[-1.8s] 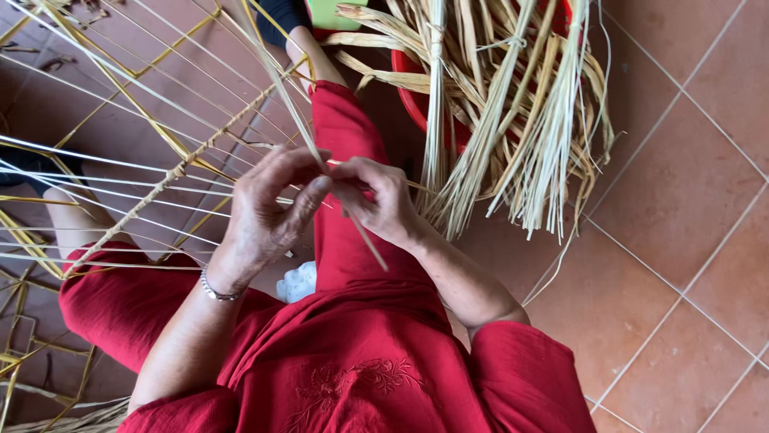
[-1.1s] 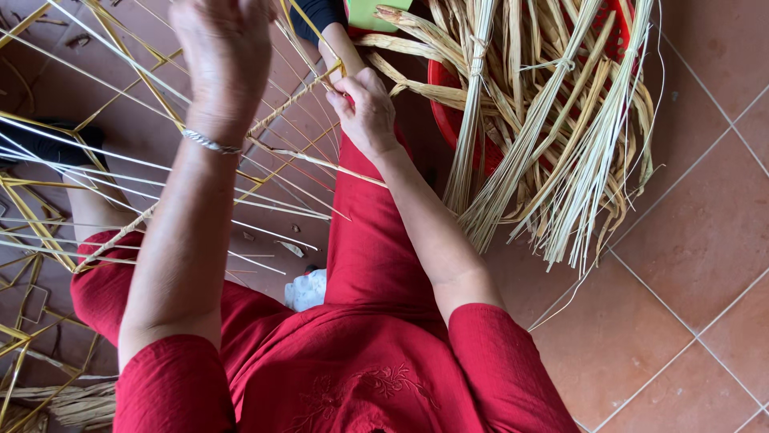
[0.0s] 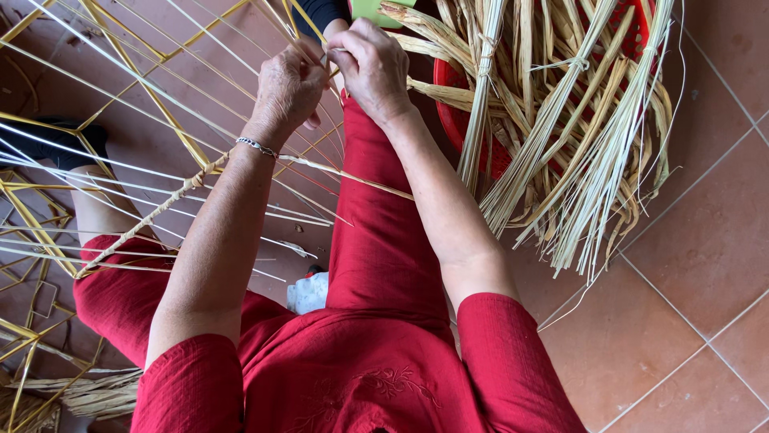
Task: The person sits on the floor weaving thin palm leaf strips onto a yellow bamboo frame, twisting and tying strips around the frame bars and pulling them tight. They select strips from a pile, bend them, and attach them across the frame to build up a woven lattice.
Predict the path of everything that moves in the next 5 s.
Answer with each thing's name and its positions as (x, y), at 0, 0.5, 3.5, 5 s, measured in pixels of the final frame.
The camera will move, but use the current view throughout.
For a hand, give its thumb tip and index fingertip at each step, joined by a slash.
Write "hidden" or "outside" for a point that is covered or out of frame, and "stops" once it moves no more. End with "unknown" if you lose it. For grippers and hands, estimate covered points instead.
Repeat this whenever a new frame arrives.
yellow frame with pale reed spokes: (166, 111) (158, 112) (150, 125) (124, 135)
flat tan palm leaf strip: (348, 176) (348, 176) (348, 176) (268, 178)
left hand: (318, 69)/(321, 68) (317, 73)/(320, 72) (264, 53)/(266, 56) (189, 191)/(210, 207)
right hand: (325, 47)/(331, 44) (326, 87)/(326, 83) (405, 170)/(418, 164) (224, 168)/(230, 177)

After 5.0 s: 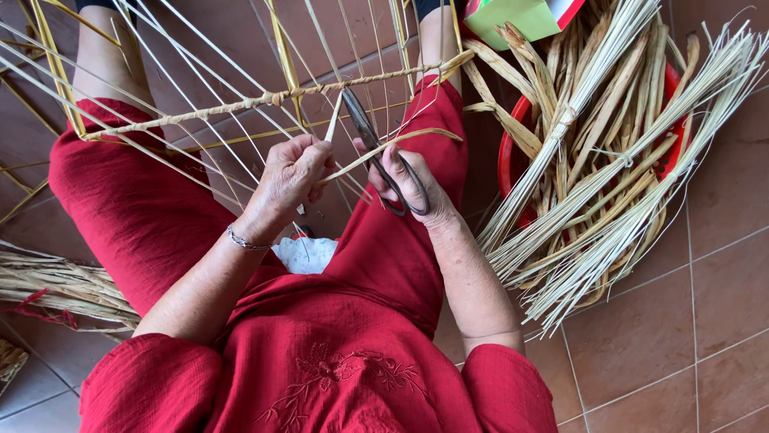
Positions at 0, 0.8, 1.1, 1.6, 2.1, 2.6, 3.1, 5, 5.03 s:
yellow frame with pale reed spokes: (264, 60) (264, 60) (264, 60) (264, 60) (264, 60) (264, 60) (267, 33) (265, 19) (267, 19)
dark metal scissors: (380, 156) (378, 143) (376, 166) (555, 174) (587, 169) stops
flat tan palm leaf strip: (367, 154) (363, 142) (368, 147) (359, 217) (384, 141) (407, 120) (396, 116) (429, 66) (430, 66)
left hand: (323, 143)/(329, 163) (328, 148)/(328, 165) (337, 175)/(338, 192) (289, 227)/(298, 223) (444, 172)/(441, 163) (452, 70)/(448, 69) (445, 62)/(440, 40) (454, 67)/(452, 71) (455, 67)/(452, 72)
right hand: (394, 151)/(357, 146) (362, 137)/(368, 155) (360, 161)/(367, 171) (544, 189)/(568, 179) (468, 195)/(464, 169) (439, 170)/(427, 180) (433, 151)/(423, 162) (499, 5)/(504, 5) (499, 5)/(504, 5)

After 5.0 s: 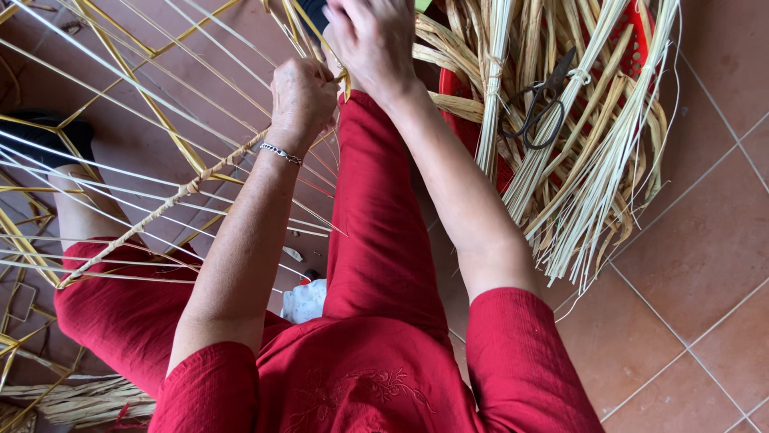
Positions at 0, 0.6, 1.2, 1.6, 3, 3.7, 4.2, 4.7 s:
flat tan palm leaf strip: (344, 78) (343, 86) (353, 99) (374, 107) (363, 23) (361, 80) (330, 27) (353, 7)
left hand: (333, 79)/(334, 84) (341, 93)/(330, 70) (340, 76)/(335, 79) (339, 76)/(334, 78) (334, 77)/(338, 73) (343, 75)/(334, 53) (344, 67)/(334, 56) (338, 71)/(337, 68)
right hand: (327, 11)/(328, 10) (345, 102)/(349, 85) (353, 100)/(355, 92) (406, 115)/(403, 120) unknown

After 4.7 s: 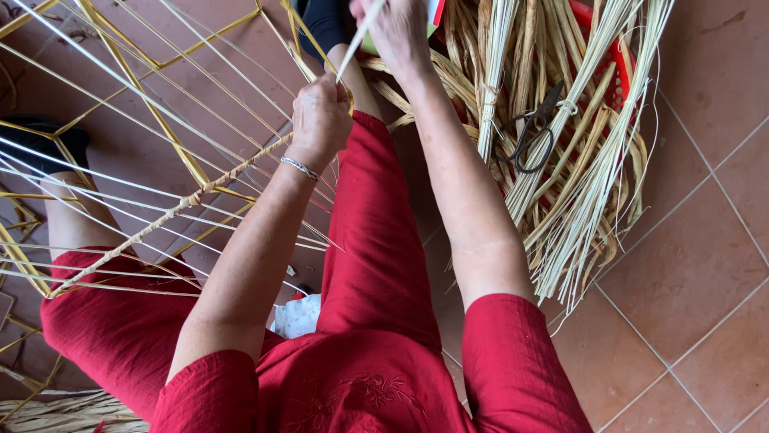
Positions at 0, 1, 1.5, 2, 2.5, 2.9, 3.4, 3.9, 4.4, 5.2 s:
yellow frame with pale reed spokes: (166, 130) (166, 129) (161, 125) (163, 128) (160, 127) (163, 128) (169, 132) (178, 151) stops
flat tan palm leaf strip: (358, 42) (375, 104) (332, 56) (335, 64) (365, 90) (375, 155) (376, 165) (391, 161) (382, 167) (388, 196)
left hand: (341, 99)/(340, 96) (354, 101)/(346, 92) (340, 83)/(338, 83) (342, 83)/(338, 80) (344, 87)/(332, 86) (347, 95)/(331, 78) (352, 98)/(332, 81) (339, 133)/(307, 81) (257, 290)/(262, 274) (387, 175)/(379, 151)

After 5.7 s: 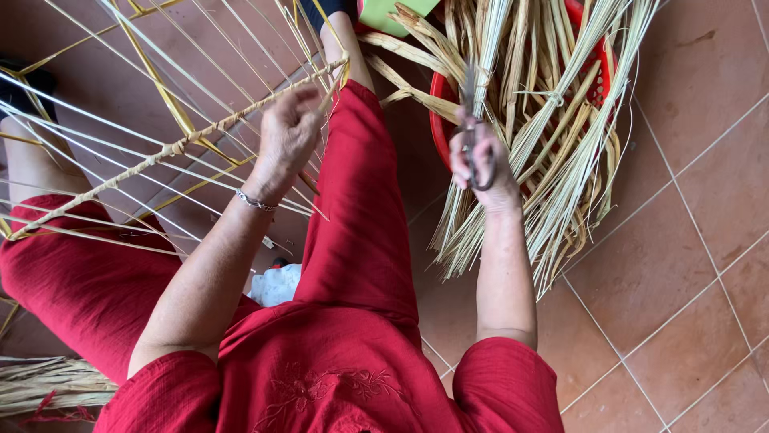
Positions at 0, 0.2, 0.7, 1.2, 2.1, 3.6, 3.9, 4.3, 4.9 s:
yellow frame with pale reed spokes: (162, 96) (162, 96) (162, 96) (162, 96) (162, 96) (120, 53) (128, 43) (118, 33) (125, 28)
dark metal scissors: (472, 130) (419, 129) (402, 103) (389, 91) (525, 100) hidden (520, 104) stops
flat tan palm leaf strip: (318, 120) (347, 122) (353, 117) (352, 114) (305, 153) outside outside outside outside
left hand: (317, 115)/(321, 96) (347, 131)/(350, 121) (351, 130)/(353, 121) (351, 130)/(352, 119) (309, 175)/(307, 166) outside (26, 20)/outside (100, 11)/outside outside
right hand: (490, 146)/(461, 114) (443, 134)/(400, 120) (377, 111)/(384, 104) (364, 102)/(383, 94) (506, 122)/(529, 108) outside outside (201, 1)/outside (186, 23)/outside

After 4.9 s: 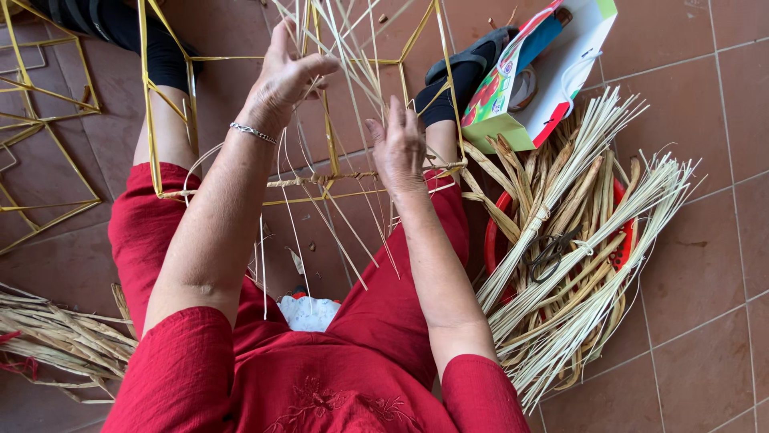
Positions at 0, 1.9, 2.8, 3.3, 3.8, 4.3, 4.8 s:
yellow frame with pale reed spokes: (306, 96) (288, 83) (232, 171) (246, 153) (249, 146) (247, 151) (264, 132)
flat tan palm leaf strip: (402, 102) hidden (364, 224) (373, 186) (365, 199) (374, 199) (383, 169)
left hand: (339, 64)/(295, 9) (328, 12)/(318, 11) (345, 214)/(345, 206) (354, 207)/(356, 165) (361, 177)/(376, 169) (373, 196)/(367, 194) (383, 166)/(381, 146)
right hand: (365, 122)/(393, 95) (468, 238)/(465, 220) (377, 245)/(381, 207) (389, 185)/(386, 178) (363, 225)/(356, 216) (389, 187)/(400, 188) (398, 176)/(412, 177)

